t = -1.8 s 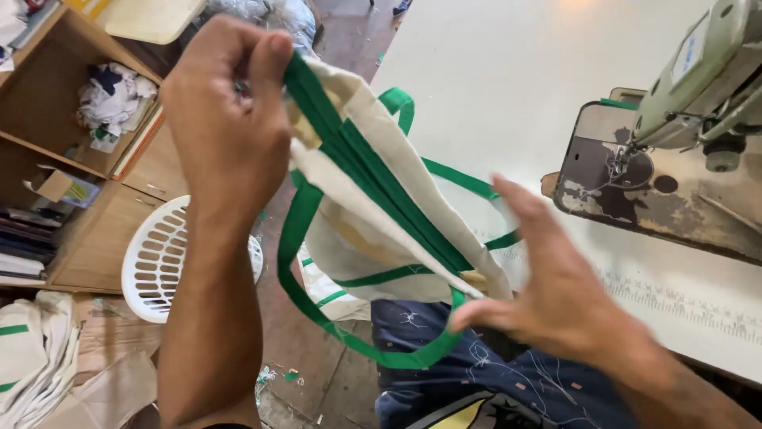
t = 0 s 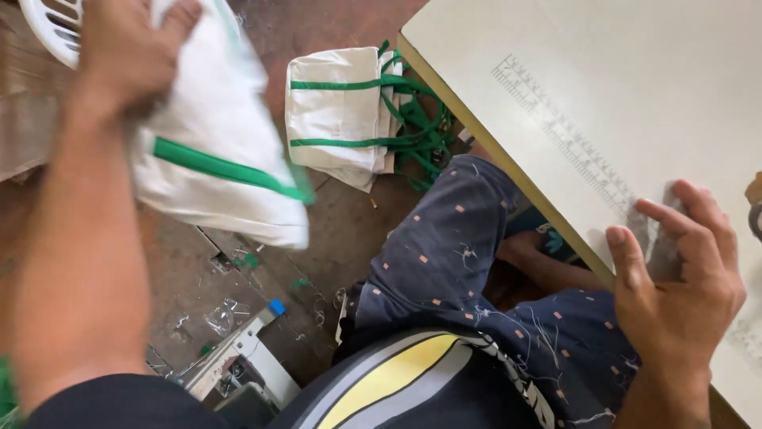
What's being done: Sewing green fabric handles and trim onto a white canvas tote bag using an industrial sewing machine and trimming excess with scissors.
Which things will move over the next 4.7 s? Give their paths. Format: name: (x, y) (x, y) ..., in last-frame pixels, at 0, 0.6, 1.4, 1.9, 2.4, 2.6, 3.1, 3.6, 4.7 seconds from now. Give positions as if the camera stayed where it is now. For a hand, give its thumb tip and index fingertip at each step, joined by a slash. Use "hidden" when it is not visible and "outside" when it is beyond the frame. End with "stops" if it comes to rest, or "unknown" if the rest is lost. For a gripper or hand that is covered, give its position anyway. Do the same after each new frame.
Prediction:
right hand: (617, 225)/(649, 205) (620, 223)/(654, 213) outside outside outside outside outside outside outside

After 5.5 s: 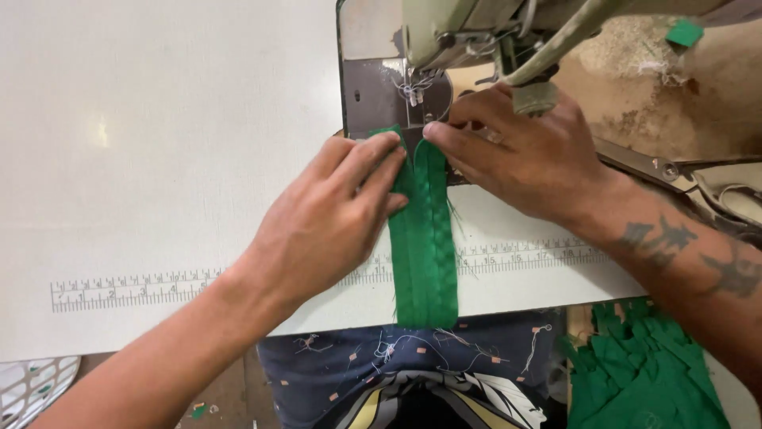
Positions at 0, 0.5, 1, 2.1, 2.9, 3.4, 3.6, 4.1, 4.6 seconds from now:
left hand: (401, 200)/(401, 155) (426, 216)/(410, 171) (419, 241)/(403, 186) (393, 151)/(367, 124) (406, 155)/(404, 151) (396, 137)/(397, 161) (397, 151)/(398, 164) (418, 212)/(407, 148) (420, 211)/(407, 146)
right hand: (445, 137)/(434, 133) (447, 156)/(438, 148) (431, 112)/(465, 110) (416, 209)/(413, 160) (415, 211)/(423, 161) (421, 210)/(433, 145) (419, 201)/(421, 142) (414, 205)/(417, 144) (418, 209)/(421, 152)

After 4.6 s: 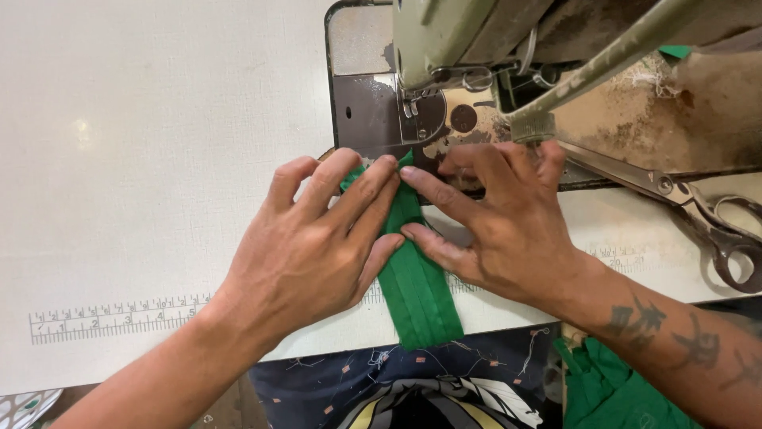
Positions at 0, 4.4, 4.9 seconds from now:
green fabric zipper strip: (417, 272) (383, 277) (380, 275)
large metal scissors: (662, 182) (662, 182) (608, 304)
left hand: (407, 236)/(393, 171) (407, 309)/(362, 199) (412, 287)/(317, 224)

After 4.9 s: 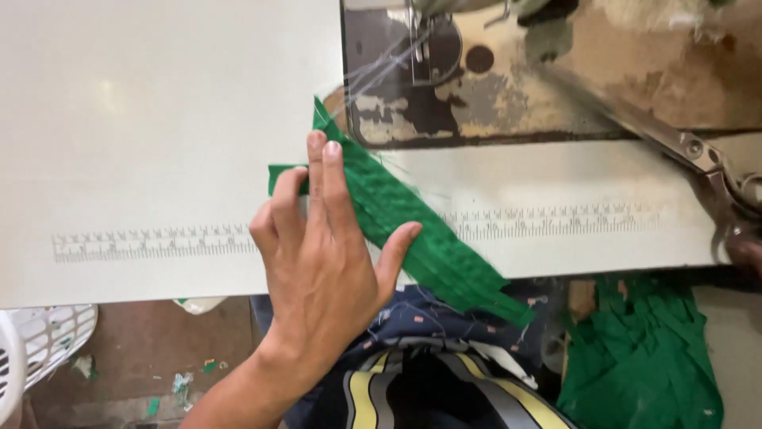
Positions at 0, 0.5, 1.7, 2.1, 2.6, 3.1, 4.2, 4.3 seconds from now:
green fabric zipper strip: (393, 214) (415, 229) (446, 229) (430, 239) (188, 155) (296, 84) (375, 145) (378, 154)
large metal scissors: (617, 286) (584, 337) (527, 298) (551, 262) (684, 94) (652, 132) stops
left hand: (424, 231)/(333, 158) (479, 270)/(365, 191) (461, 260)/(411, 204) (436, 278)/(415, 199) (248, 187)/(300, 169) (329, 190)/(358, 179) (380, 272)/(388, 235) (388, 286)/(390, 244)

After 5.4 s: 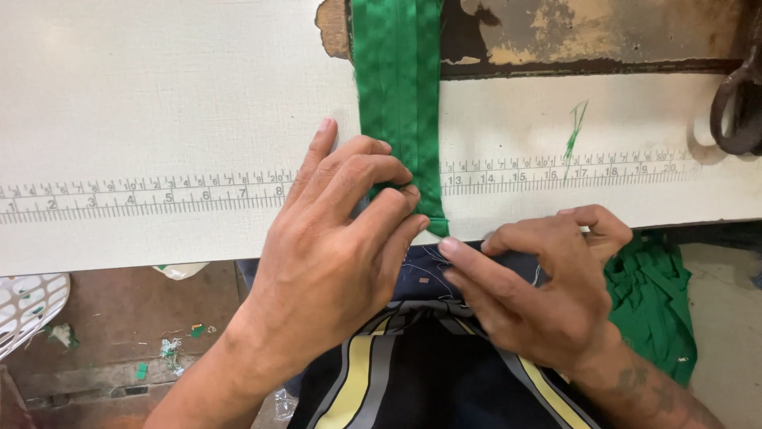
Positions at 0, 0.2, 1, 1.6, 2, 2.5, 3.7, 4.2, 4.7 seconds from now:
green fabric zipper strip: (399, 89) (398, 90) (393, 84) outside outside outside outside outside outside
left hand: (423, 208)/(406, 211) (421, 210)/(407, 208) (425, 210)/(429, 140) (426, 97)/outside (435, 0)/outside outside (429, 46)/outside (408, 19)/outside (419, 18)/outside
right hand: (452, 258)/(448, 244) (439, 267)/(441, 236) (429, 274)/(438, 234) (415, 196)/(418, 106) (458, 119)/(481, 15) (430, 128)/(446, 16) (444, 87)/outside outside outside

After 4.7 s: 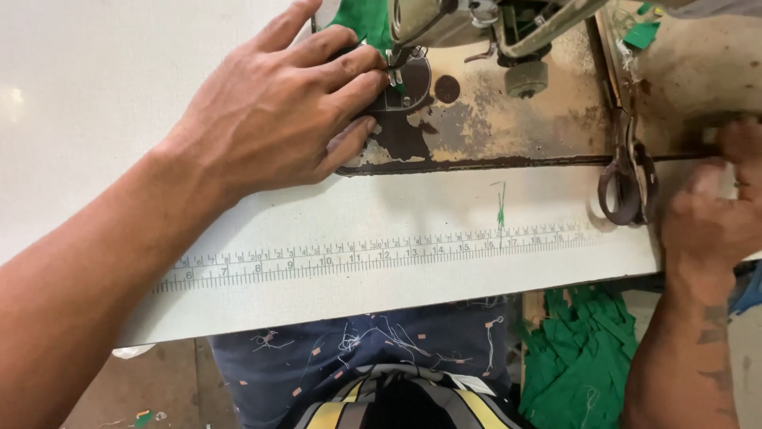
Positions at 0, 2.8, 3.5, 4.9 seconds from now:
green fabric zipper strip: (363, 21) (36, 276) (96, 314) (231, 264)
large metal scissors: (621, 119) (629, 150) (414, 296) (627, 111)
left hand: (374, 126)/(375, 77) (254, 227)/(239, 179) (272, 244)/(258, 214) (416, 340)/(388, 237)
right hand: (727, 156)/(730, 131) (640, 200)/(618, 212) (467, 393)/(448, 311) (644, 191)/(651, 137)

